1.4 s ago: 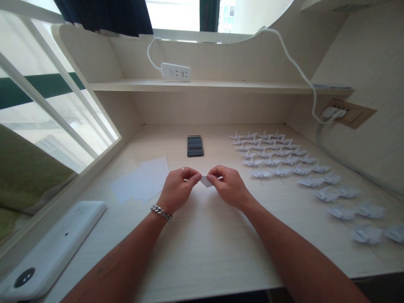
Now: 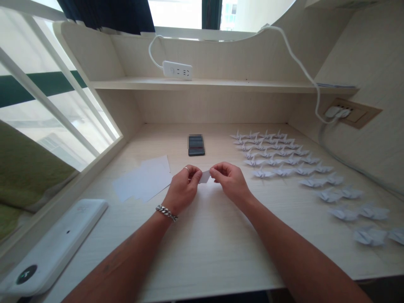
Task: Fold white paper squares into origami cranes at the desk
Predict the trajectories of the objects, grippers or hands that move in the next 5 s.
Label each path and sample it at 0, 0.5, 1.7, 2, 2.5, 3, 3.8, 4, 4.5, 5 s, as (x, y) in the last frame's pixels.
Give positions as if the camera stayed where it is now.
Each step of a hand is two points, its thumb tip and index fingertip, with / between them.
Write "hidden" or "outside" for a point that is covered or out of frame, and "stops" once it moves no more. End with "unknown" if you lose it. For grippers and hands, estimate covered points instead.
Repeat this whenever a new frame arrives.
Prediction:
left hand: (201, 173)/(201, 177) (204, 176)/(204, 180) (205, 171)/(201, 174) (204, 170)/(202, 175) (209, 179)/(207, 177) (209, 177)/(207, 172) (207, 175)/(209, 170) (208, 175)/(207, 170) (207, 174)/(203, 171) (207, 176)/(203, 173)
right hand: (211, 170)/(210, 172) (208, 177)/(206, 180) (214, 166)/(212, 168) (213, 166)/(213, 170) (209, 170)/(210, 167) (207, 173)/(205, 172) (209, 175)/(206, 172) (208, 176)/(204, 171) (208, 176)/(202, 172) (208, 177)/(202, 174)

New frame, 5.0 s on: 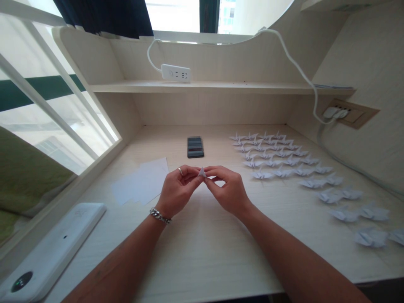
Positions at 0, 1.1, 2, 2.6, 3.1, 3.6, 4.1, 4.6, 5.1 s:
partly folded white paper crane: (202, 173) (206, 180) (206, 183) (206, 186) (205, 184) (201, 183) (202, 182) (200, 177) (196, 175)
left hand: (206, 178)/(201, 175) (208, 179)/(203, 178) (208, 177)/(205, 174) (207, 180)/(203, 170) (207, 178)/(201, 171) (202, 172)/(200, 176) (202, 172)/(199, 179) (203, 175)/(198, 185) (201, 174)/(195, 185)
right hand: (206, 180)/(201, 176) (205, 175)/(206, 172) (206, 173)/(206, 172) (206, 173)/(210, 172) (204, 176)/(207, 168) (199, 181)/(203, 175) (198, 182)/(202, 189) (198, 183)/(200, 191) (197, 182)/(201, 185)

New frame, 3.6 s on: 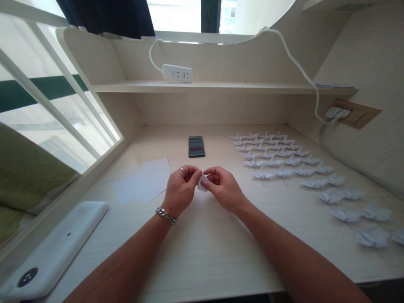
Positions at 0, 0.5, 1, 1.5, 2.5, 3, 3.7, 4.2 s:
partly folded white paper crane: (203, 183) (203, 181) (201, 176) (197, 175) (200, 186) (201, 183) (199, 182) (198, 185)
left hand: (204, 172)/(201, 175) (203, 172)/(200, 179) (204, 174)/(199, 185) (202, 173)/(196, 184) (203, 174)/(199, 180) stops
right hand: (201, 180)/(204, 174) (200, 181)/(203, 188) (199, 182)/(201, 190) (199, 181)/(202, 185) (198, 184)/(202, 192) (197, 187)/(202, 196) (195, 188)/(201, 198) (198, 185)/(202, 189)

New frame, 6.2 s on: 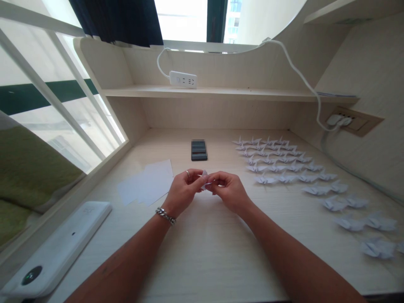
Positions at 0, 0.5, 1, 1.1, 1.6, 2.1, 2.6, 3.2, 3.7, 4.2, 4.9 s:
partly folded white paper crane: (205, 178) (204, 177) (203, 180) (203, 179) (202, 176) (206, 182) (206, 181) (204, 187) (208, 183) (208, 183) (205, 181)
right hand: (206, 185)/(207, 184) (204, 184)/(212, 185) (204, 184)/(209, 180) (204, 184)/(207, 185) (204, 184)/(207, 194) (208, 178)/(210, 186) (208, 179)/(211, 185) (203, 186)/(209, 193) (208, 181)/(211, 188) (211, 184)/(210, 189) (207, 181)/(209, 186)

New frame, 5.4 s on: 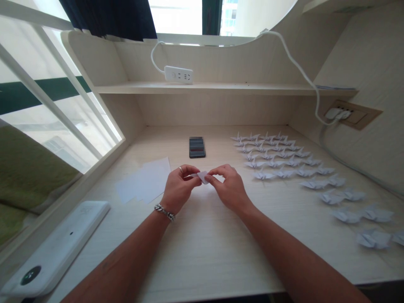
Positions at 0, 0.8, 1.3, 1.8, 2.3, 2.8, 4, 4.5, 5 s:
left hand: (206, 179)/(199, 173) (208, 179)/(201, 175) (209, 181)/(204, 181) (203, 173)/(201, 179) (207, 175)/(203, 179) (209, 178)/(204, 183) (211, 177)/(207, 179) (209, 174)/(208, 181) (202, 181)/(200, 177)
right hand: (206, 176)/(208, 176) (208, 170)/(206, 178) (209, 173)/(209, 180) (204, 173)/(206, 178) (205, 175)/(209, 181) (204, 181)/(211, 186) (209, 176)/(210, 177) (207, 178)/(207, 179) (203, 180)/(201, 176)

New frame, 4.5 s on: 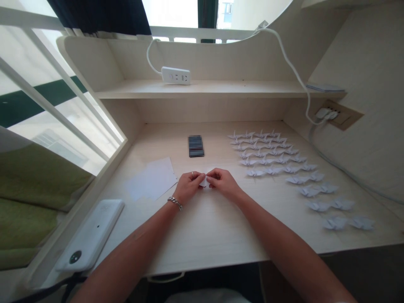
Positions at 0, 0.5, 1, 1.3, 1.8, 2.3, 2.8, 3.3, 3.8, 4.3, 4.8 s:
left hand: (207, 175)/(207, 180) (201, 181)/(199, 177) (202, 180)/(201, 178) (203, 180)/(201, 179) (203, 182)/(201, 180) (204, 181)/(202, 181) (205, 181)/(202, 180) (202, 182)/(202, 181) (202, 182)/(203, 181) (202, 184)/(203, 183) (203, 181)/(202, 179)

